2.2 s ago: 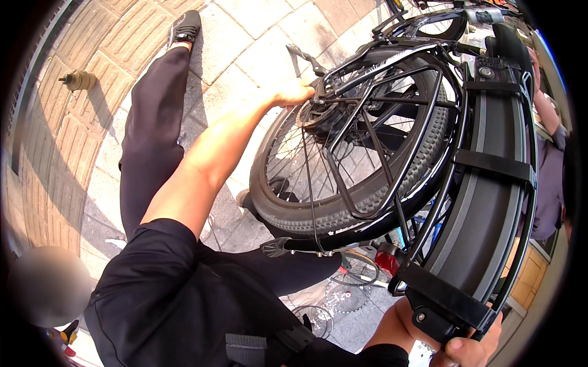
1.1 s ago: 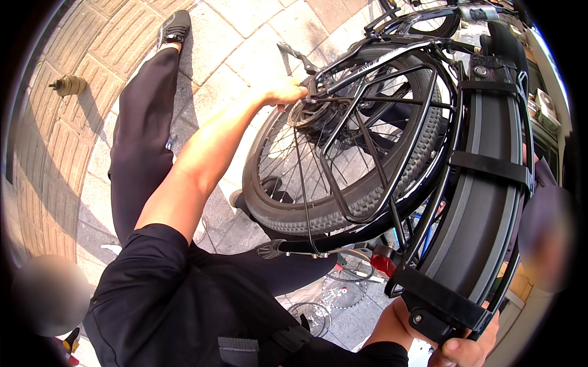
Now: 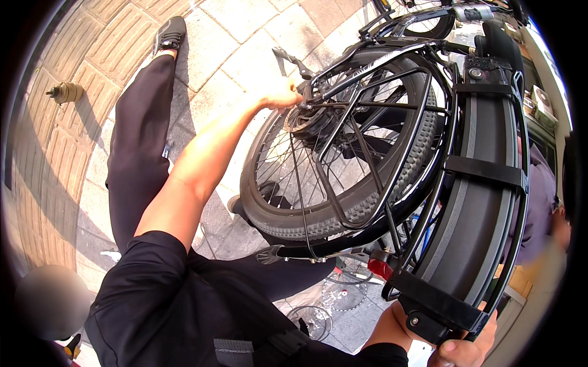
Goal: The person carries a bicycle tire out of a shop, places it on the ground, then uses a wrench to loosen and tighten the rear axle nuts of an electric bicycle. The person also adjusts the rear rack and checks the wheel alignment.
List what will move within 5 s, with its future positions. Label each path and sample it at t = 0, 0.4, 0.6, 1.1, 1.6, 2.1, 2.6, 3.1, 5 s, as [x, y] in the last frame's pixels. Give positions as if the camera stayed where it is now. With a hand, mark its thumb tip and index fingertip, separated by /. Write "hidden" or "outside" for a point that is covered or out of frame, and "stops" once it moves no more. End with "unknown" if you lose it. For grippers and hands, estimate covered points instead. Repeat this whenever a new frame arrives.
right hand: [451, 340]/[448, 346] [451, 341]/[448, 345] [451, 339]/[450, 343] [448, 342]/[448, 347] [450, 339]/[450, 346] [445, 340]/[450, 346] [443, 343]/[449, 341] [446, 339]/[454, 346] [439, 358]/[441, 355]

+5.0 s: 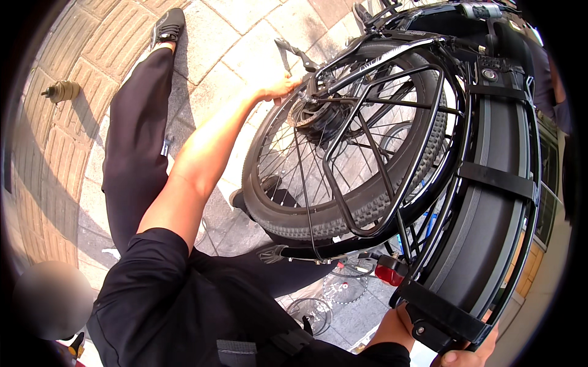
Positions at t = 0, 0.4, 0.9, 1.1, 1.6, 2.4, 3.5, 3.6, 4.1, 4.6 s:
black electric bicycle: [420, 138] [419, 139] [420, 139] [419, 136] [416, 137] [407, 142] [404, 144] [406, 146] [402, 150] [401, 134]
left hand: [301, 85]/[290, 92] [306, 98]/[298, 102] [304, 97]/[295, 100] [302, 93]/[293, 96] [296, 90]/[296, 94] [253, 76]/[252, 83] [155, 101]/[151, 88] [153, 101]/[147, 88] [166, 107]/[168, 97] [173, 110]/[172, 101]
right hand: [439, 363]/[442, 362] [442, 363]/[442, 362] [443, 363]/[442, 365] [445, 360]/[444, 361] outside/[453, 351] outside/[454, 346] [457, 346]/[462, 333] [459, 346]/[463, 332] [456, 344]/[463, 340] [451, 339]/[457, 335]

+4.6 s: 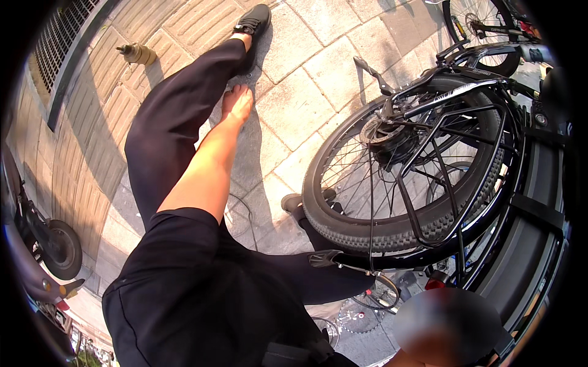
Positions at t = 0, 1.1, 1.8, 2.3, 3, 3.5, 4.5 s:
black electric bicycle: [467, 161] [492, 357] [509, 333] [513, 326] stops
left hand: [246, 102]/[246, 94] [325, 91]/[316, 70] [490, 339]/[487, 335] [479, 333]/[488, 334] stops
right hand: [470, 365]/[477, 362] [485, 363]/[505, 348] [453, 262]/[458, 253] [374, 228]/[374, 227] [375, 218]/[372, 216] [372, 219]/[367, 218] [369, 218]/[366, 222]

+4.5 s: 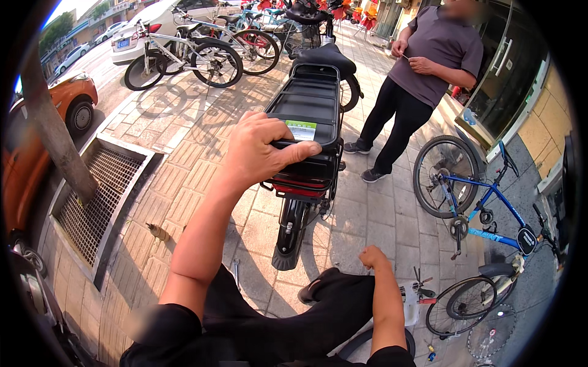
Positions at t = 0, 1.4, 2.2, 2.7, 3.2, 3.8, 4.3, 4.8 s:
black electric bicycle: [309, 121] [295, 131] [302, 126] [310, 125] [308, 125] [315, 127] [318, 126] [314, 123]
right hand: [363, 257]/[365, 262] [368, 261]/[369, 265] stops

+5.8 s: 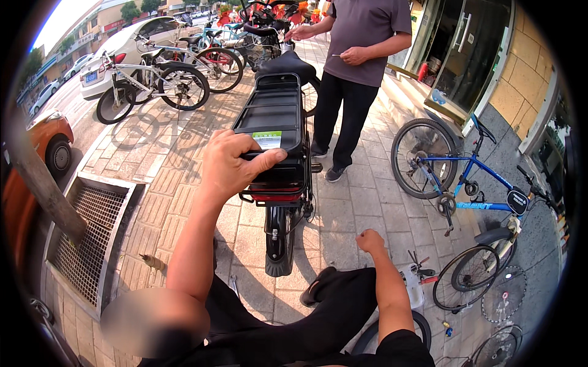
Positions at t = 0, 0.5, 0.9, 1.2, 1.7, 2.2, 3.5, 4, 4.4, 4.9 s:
black electric bicycle: [277, 131] [287, 133] [281, 131] [284, 135] [285, 142] [282, 140] [277, 133] stops
right hand: [359, 237]/[363, 238] [332, 57]/[335, 36] [444, 49]/[428, 74] unknown

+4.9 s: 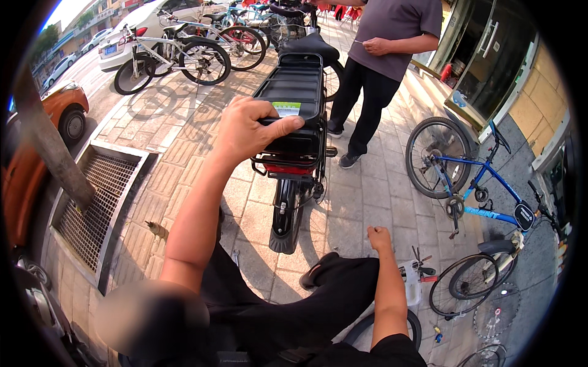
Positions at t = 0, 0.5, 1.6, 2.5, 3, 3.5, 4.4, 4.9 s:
black electric bicycle: [296, 106] [298, 109] [297, 177] [302, 149] [277, 142] [249, 132] [251, 136] [240, 132]
left hand: [299, 124]/[269, 125] [296, 125]/[267, 124] [292, 109]/[263, 118] [266, 111]/[256, 107] [215, 92]/[205, 87] [172, 79]/[157, 87] [187, 53]/[184, 59] [159, 56]/[148, 67]
right hand: [370, 227]/[372, 236] [367, 232]/[371, 240] [372, 223]/[372, 232] [313, 233]/[314, 239] [304, 250]/[307, 254] [309, 233]/[306, 240] [357, 194]/[355, 206] [315, 243]/[312, 249]

